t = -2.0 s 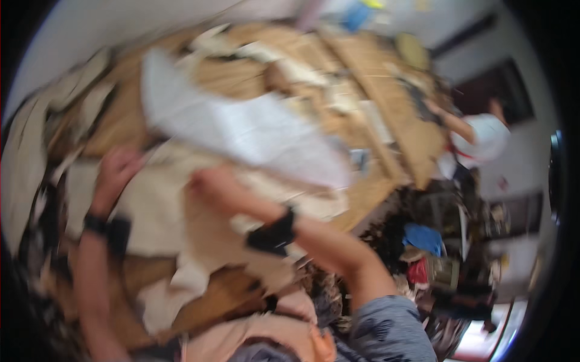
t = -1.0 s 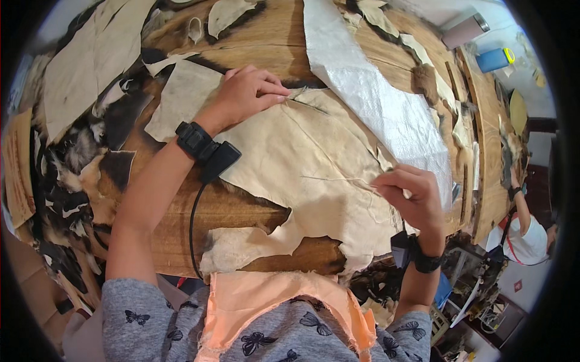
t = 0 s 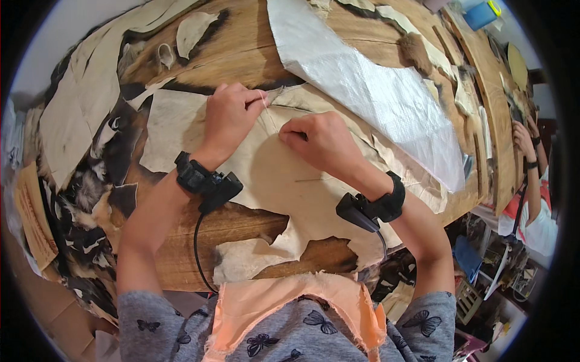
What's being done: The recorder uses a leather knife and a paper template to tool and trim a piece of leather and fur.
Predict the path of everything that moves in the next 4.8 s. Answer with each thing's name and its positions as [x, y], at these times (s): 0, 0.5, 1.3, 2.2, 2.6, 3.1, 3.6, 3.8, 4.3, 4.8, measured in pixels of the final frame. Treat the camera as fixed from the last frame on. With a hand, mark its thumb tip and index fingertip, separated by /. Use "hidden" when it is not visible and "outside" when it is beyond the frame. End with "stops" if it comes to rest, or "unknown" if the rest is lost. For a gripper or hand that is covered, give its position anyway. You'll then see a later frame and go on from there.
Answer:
large cream fur hide: [276, 167] [277, 168] [277, 168] [277, 161] [279, 158] [287, 158] [302, 163] [304, 164] [301, 153] [301, 153]
needle with thread: [308, 179] [306, 178] [306, 180] [291, 166] [310, 180] [339, 179] [337, 176] stops
left hand: [265, 103]/[260, 96] [259, 98]/[258, 97] [277, 129]/[277, 118] [261, 106]/[258, 101] [267, 103]/[263, 102] [264, 97]/[262, 97] [294, 109]/[289, 113] [296, 109]/[288, 113] [223, 128]/[241, 121] [229, 130]/[243, 120]
right hand: [289, 136]/[287, 137] [296, 135]/[294, 136] [290, 151]/[286, 144] [298, 176]/[288, 173] [324, 158]/[323, 159] [386, 188]/[381, 186] [394, 182]/[389, 179] [425, 166]/[425, 158] [316, 216]/[318, 210] [386, 325]/[394, 332]

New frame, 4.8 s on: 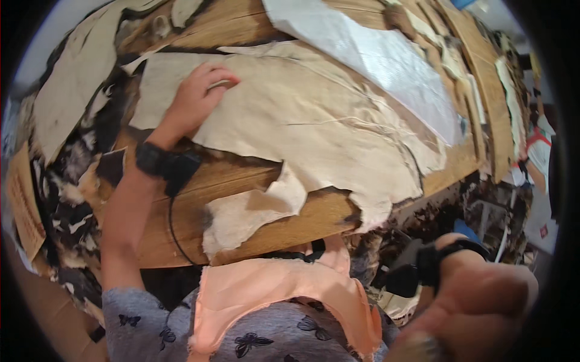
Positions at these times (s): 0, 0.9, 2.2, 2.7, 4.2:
needle with thread: [326, 121] hidden [456, 187] [459, 174] hidden
left hand: [218, 89]/[232, 79] [219, 93]/[233, 74] [469, 209]/[478, 209] [440, 143]/[444, 141] [413, 83]/[413, 72]
right hand: [412, 267]/[421, 278] [295, 136]/[292, 131] [495, 217]/[495, 214] [489, 184]/[488, 182] [465, 123]/[464, 120]

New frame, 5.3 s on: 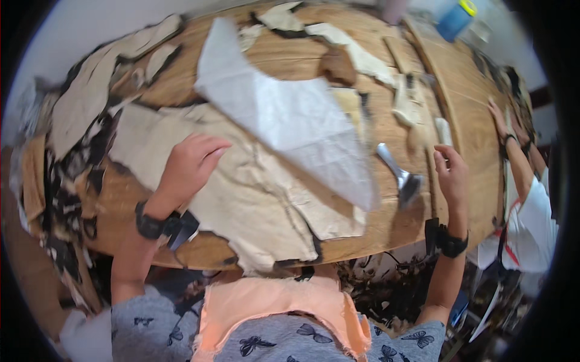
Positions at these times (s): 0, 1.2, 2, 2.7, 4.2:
white and tan paper template: [290, 122] [271, 167] [262, 169] [265, 172] [242, 161]
left hand: [219, 152]/[224, 144] [169, 130]/[184, 128] [199, 139]/[196, 137] [190, 166]/[188, 163] [157, 158]/[159, 159]
right hand: [437, 153]/[437, 147] [318, 231]/[298, 215] [297, 168]/[296, 164] [299, 184]/[290, 155] [226, 154]/[217, 123]

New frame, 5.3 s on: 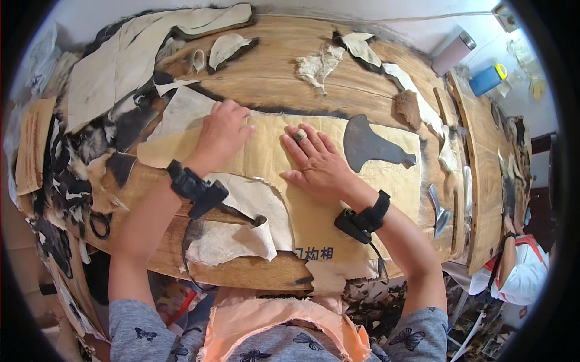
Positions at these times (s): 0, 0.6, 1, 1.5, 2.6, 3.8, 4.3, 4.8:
white and tan paper template: [304, 181] [302, 180] [296, 181] [335, 189] stops
dark axe-shaped iron blade: [373, 146] [373, 146] [373, 146] [373, 146] [384, 151] [328, 175] stops
silver leather knife: [439, 214] [439, 214] [439, 214] [439, 214] [439, 214] [439, 214] [431, 197] [450, 211]
left hand: [253, 129]/[247, 115] [251, 123]/[236, 125] [243, 118]/[231, 117] [324, 159]/[331, 130] [284, 157]/[296, 137] [289, 163]/[292, 132] [285, 159]/[291, 128] [283, 160]/[290, 129]

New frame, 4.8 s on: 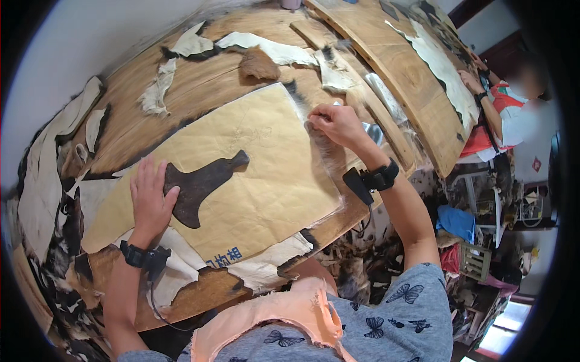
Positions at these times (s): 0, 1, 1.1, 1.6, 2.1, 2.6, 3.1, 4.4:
dark axe-shaped iron blade: [199, 186] [199, 186] [199, 186] [199, 186] [199, 186] [199, 186] [199, 186] [198, 173]
left hand: [173, 190]/[162, 162] [180, 192]/[164, 164] [179, 192]/[163, 165] [176, 192]/[164, 165] [162, 203]/[151, 178] [165, 204]/[153, 177] [172, 213]/[151, 182] unknown
right hand: [312, 118]/[313, 116] [300, 113]/[305, 119] [298, 116]/[299, 117] [321, 89]/[315, 82] [294, 102]/[308, 99] [293, 104]/[304, 99] [304, 114]/[304, 90] [235, 168]/[209, 148]

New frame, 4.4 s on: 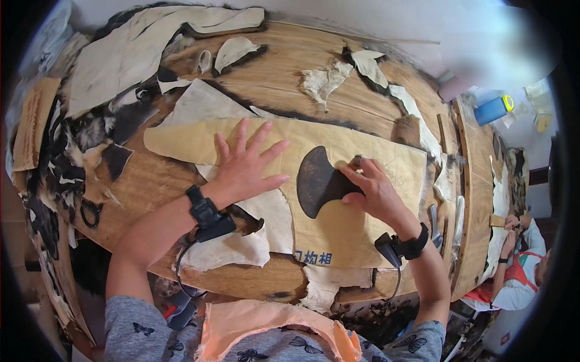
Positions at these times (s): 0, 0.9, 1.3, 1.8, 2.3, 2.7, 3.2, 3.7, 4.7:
dark axe-shaped iron blade: [326, 183] [332, 161] [339, 168] [347, 172] [347, 172] [347, 172] [350, 168] [348, 168] [369, 175]
silver leather knife: [434, 226] [434, 226] [434, 226] [430, 215] [417, 214] [425, 205] [414, 175] [411, 175] [426, 204]
right hand: [348, 199]/[343, 169] [354, 184]/[355, 155] [361, 188]/[363, 161] [421, 228]/[428, 223] [417, 220]/[427, 211] [426, 206]/[426, 201] [408, 173]/[409, 178] [408, 172]/[408, 174] [435, 212]/[436, 199]

